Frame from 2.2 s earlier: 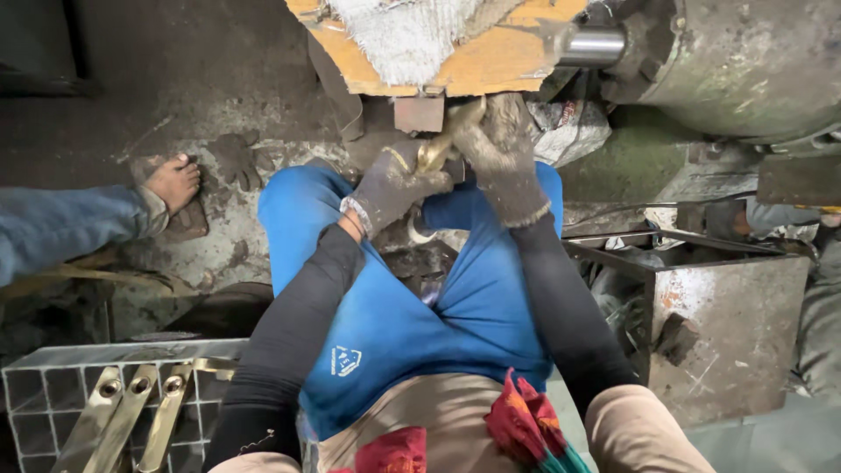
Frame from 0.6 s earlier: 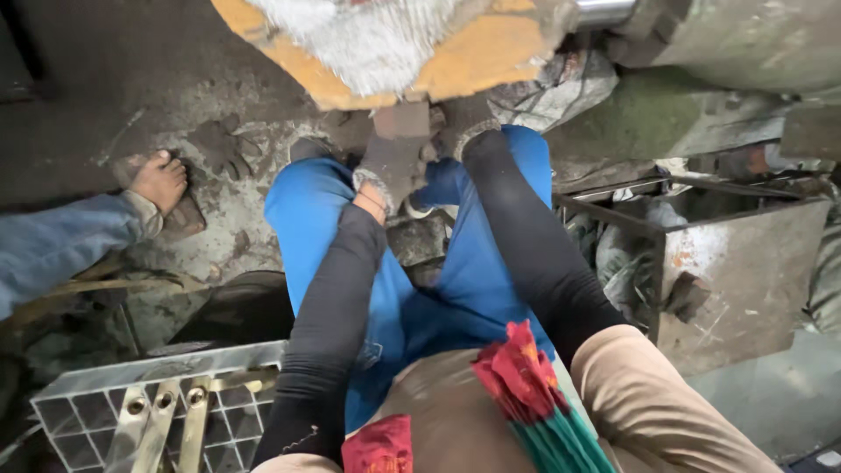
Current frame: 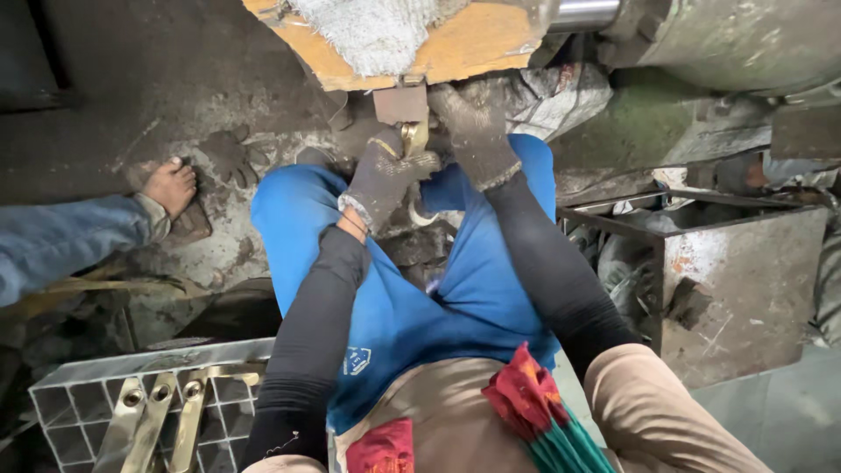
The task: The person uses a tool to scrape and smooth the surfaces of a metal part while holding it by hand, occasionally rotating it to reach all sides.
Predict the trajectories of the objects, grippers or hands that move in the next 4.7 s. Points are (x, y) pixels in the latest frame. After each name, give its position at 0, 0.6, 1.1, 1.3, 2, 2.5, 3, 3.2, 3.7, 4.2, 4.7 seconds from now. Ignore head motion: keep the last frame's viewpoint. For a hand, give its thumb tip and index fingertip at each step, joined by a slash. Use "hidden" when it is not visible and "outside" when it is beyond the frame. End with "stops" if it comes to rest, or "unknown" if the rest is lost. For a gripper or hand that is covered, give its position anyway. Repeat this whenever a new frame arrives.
brass lever handle: (414, 137) (446, 159) (479, 182) (514, 253) (411, 235) (397, 147) (400, 148) (401, 148) (404, 149) (398, 160) (390, 176)
left hand: (434, 162)/(422, 153) (431, 143)/(427, 150) (475, 239)/(451, 212) (492, 339)/(490, 296) (383, 210)/(378, 193) (388, 129)/(383, 125) (397, 129)/(391, 125) (385, 106)/(379, 101) (391, 132)/(384, 114) (387, 126)/(382, 118) (358, 122)/(362, 119)
right hand: (434, 106)/(430, 84) (428, 133)/(427, 112) (484, 213)/(482, 193) (473, 311)/(473, 284) (427, 270)/(420, 245) (396, 173)/(383, 148) (390, 178)/(379, 163) (378, 163)/(371, 158) (386, 168)/(383, 150) (393, 180)/(377, 161) (398, 221)/(400, 205)

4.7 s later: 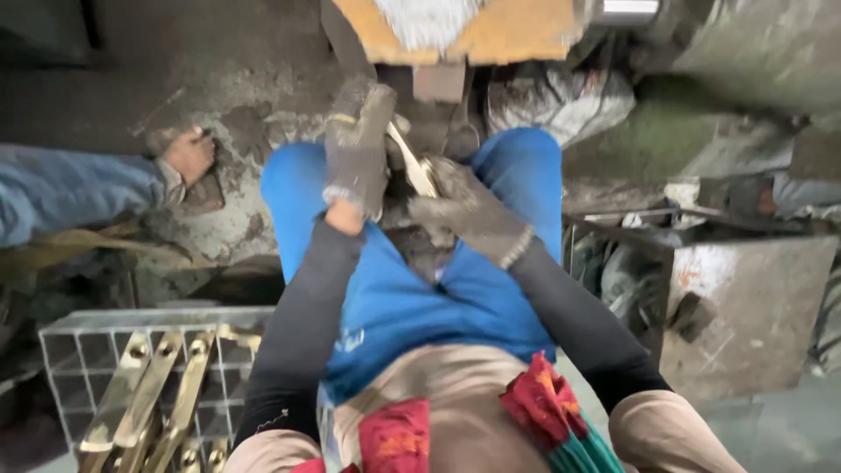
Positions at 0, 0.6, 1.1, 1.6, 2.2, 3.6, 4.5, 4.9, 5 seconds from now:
brass lever handle: (413, 163) (487, 258) (464, 219) (450, 163) (435, 138) (424, 169) (536, 311) (562, 332) (556, 319)
left hand: (387, 104)/(391, 103) (480, 292)/(463, 267) (465, 222)/(460, 194) (436, 176)/(441, 164) (422, 143)/(425, 135) (426, 146)/(421, 148) (519, 341)/(526, 299) (548, 365)/(558, 317) (542, 355)/(548, 305)
right hand: (417, 209)/(419, 193) (466, 272)/(476, 244) (461, 275)/(439, 215) (450, 193)/(445, 145) (418, 164)/(412, 140) (411, 180)/(407, 157) (491, 339)/(505, 290) (505, 353)/(519, 314) (495, 351)/(509, 313)

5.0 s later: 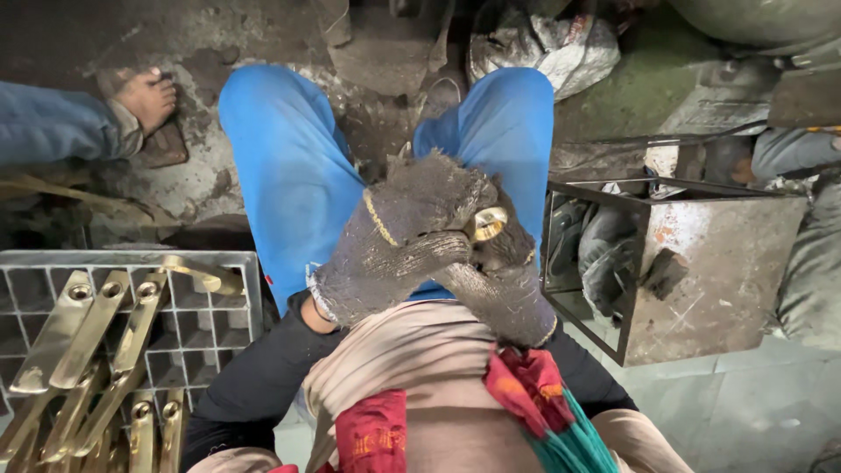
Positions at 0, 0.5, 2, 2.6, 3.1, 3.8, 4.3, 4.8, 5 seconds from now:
brass lever handle: (488, 223) (426, 139) (412, 82) (402, 65) (415, 139) (434, 319) (385, 149) (400, 37) (392, 36)
dark polishing compound block: (664, 273) (664, 273) (664, 273) (664, 273) (664, 273) (664, 273) (653, 254) hidden hidden
left hand: (466, 255)/(475, 201) (407, 139)/(415, 109) (386, 89)/(400, 73) (374, 87)/(387, 58) (391, 157)/(397, 119) (425, 208)/(447, 189) (345, 100)/(357, 100) (357, 52)/(360, 29) (363, 71)/(364, 40)
right hand: (426, 264)/(442, 221) (398, 178)/(402, 126) (401, 118)/(408, 66) (399, 75)/(412, 80) (405, 168)/(412, 137) (481, 278)/(501, 251) (638, 249)/(659, 251) (412, 78)/(407, 79) (402, 32)/(404, 21)

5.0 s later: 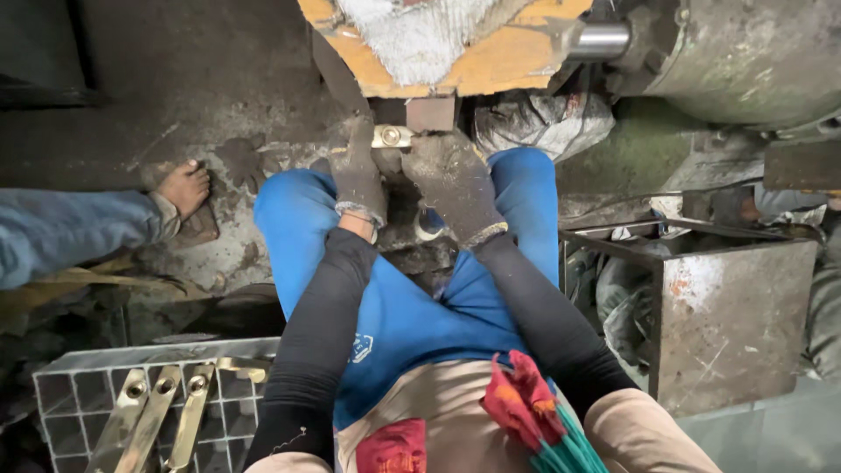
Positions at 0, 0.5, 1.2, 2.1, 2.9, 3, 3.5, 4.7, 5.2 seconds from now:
brass lever handle: (397, 137) (427, 225) (466, 293) (397, 157) (391, 149) (392, 149) hidden (440, 266) hidden
left hand: (374, 168)/(373, 143) (368, 209)/(389, 203) (411, 261)/(426, 242) (363, 120)/(375, 125) (352, 113)/(363, 118) (357, 117)/(368, 126) (369, 134)/(375, 140) (382, 228)/(386, 207) (418, 187)/(418, 185)
right hand: (413, 159)/(414, 151) (661, 280)/(651, 264) (490, 332)/(487, 302) (419, 195)/(403, 178) (409, 189)/(393, 171) (413, 194)/(398, 178) (423, 193)/(411, 183) (438, 303)/(430, 277) (430, 197)/(422, 192)

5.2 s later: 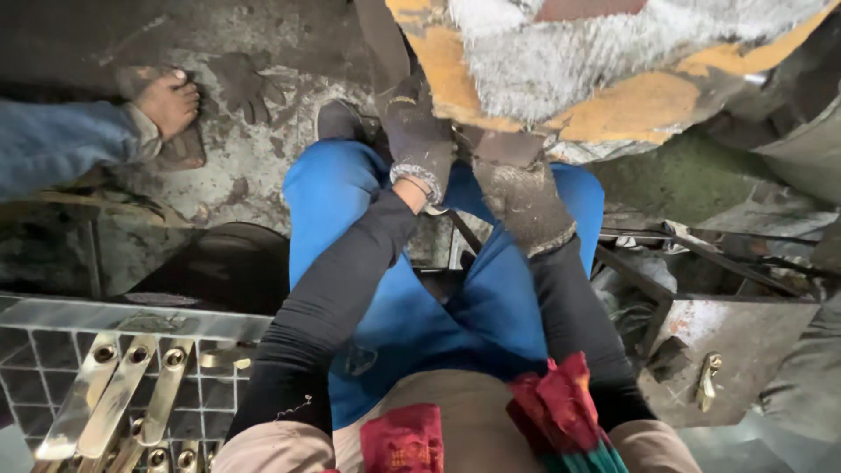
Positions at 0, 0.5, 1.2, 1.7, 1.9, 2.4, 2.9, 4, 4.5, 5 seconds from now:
brass lever handle: hidden hidden (509, 355) (505, 333) (498, 303) (464, 154) (459, 147) (484, 180) (453, 122) (542, 329)
left hand: (449, 151)/(448, 147) (429, 90)/(424, 84) (486, 300)/(504, 278) (480, 273)/(499, 250) (459, 245)/(469, 214) (444, 135)/(441, 122) (433, 95)/(429, 104) (444, 136)/(456, 138) (415, 67)/(426, 84) (480, 369)/(491, 361)
right hand: (491, 187)/(483, 179) (472, 171)/(464, 169) (489, 379)/(495, 364) (484, 373)/(492, 355) (484, 349)/(487, 325) (492, 197)/(477, 183) (471, 181)/(477, 195) (535, 185)/(483, 190) (467, 153)/(452, 156) (502, 361)/(509, 317)

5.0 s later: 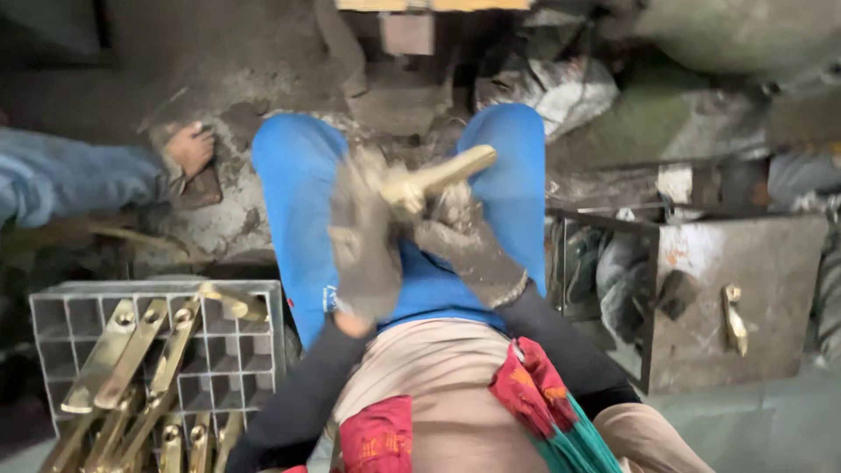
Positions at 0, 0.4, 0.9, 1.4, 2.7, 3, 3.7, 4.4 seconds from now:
brass lever handle: (439, 176) (474, 265) (463, 258) (442, 144) (420, 179) (477, 203) (428, 129) (442, 116)
dark polishing compound block: (678, 294) (678, 294) (678, 294) (672, 240) (694, 310) (707, 312) stops
left hand: (388, 217)/(379, 185) (427, 241)/(446, 221) (438, 217)/(446, 218) (404, 126)/(418, 133) (386, 163)/(404, 168) (452, 204)/(454, 185) (397, 134)/(415, 133) (391, 96)/(431, 113)
right hand: (423, 227)/(421, 187) (463, 322)/(460, 260) (581, 272)/(589, 272) (622, 241)/(640, 236) (650, 269)/(676, 276) (655, 266)/(663, 271) (460, 87)/(450, 97) (440, 115)/(449, 88)

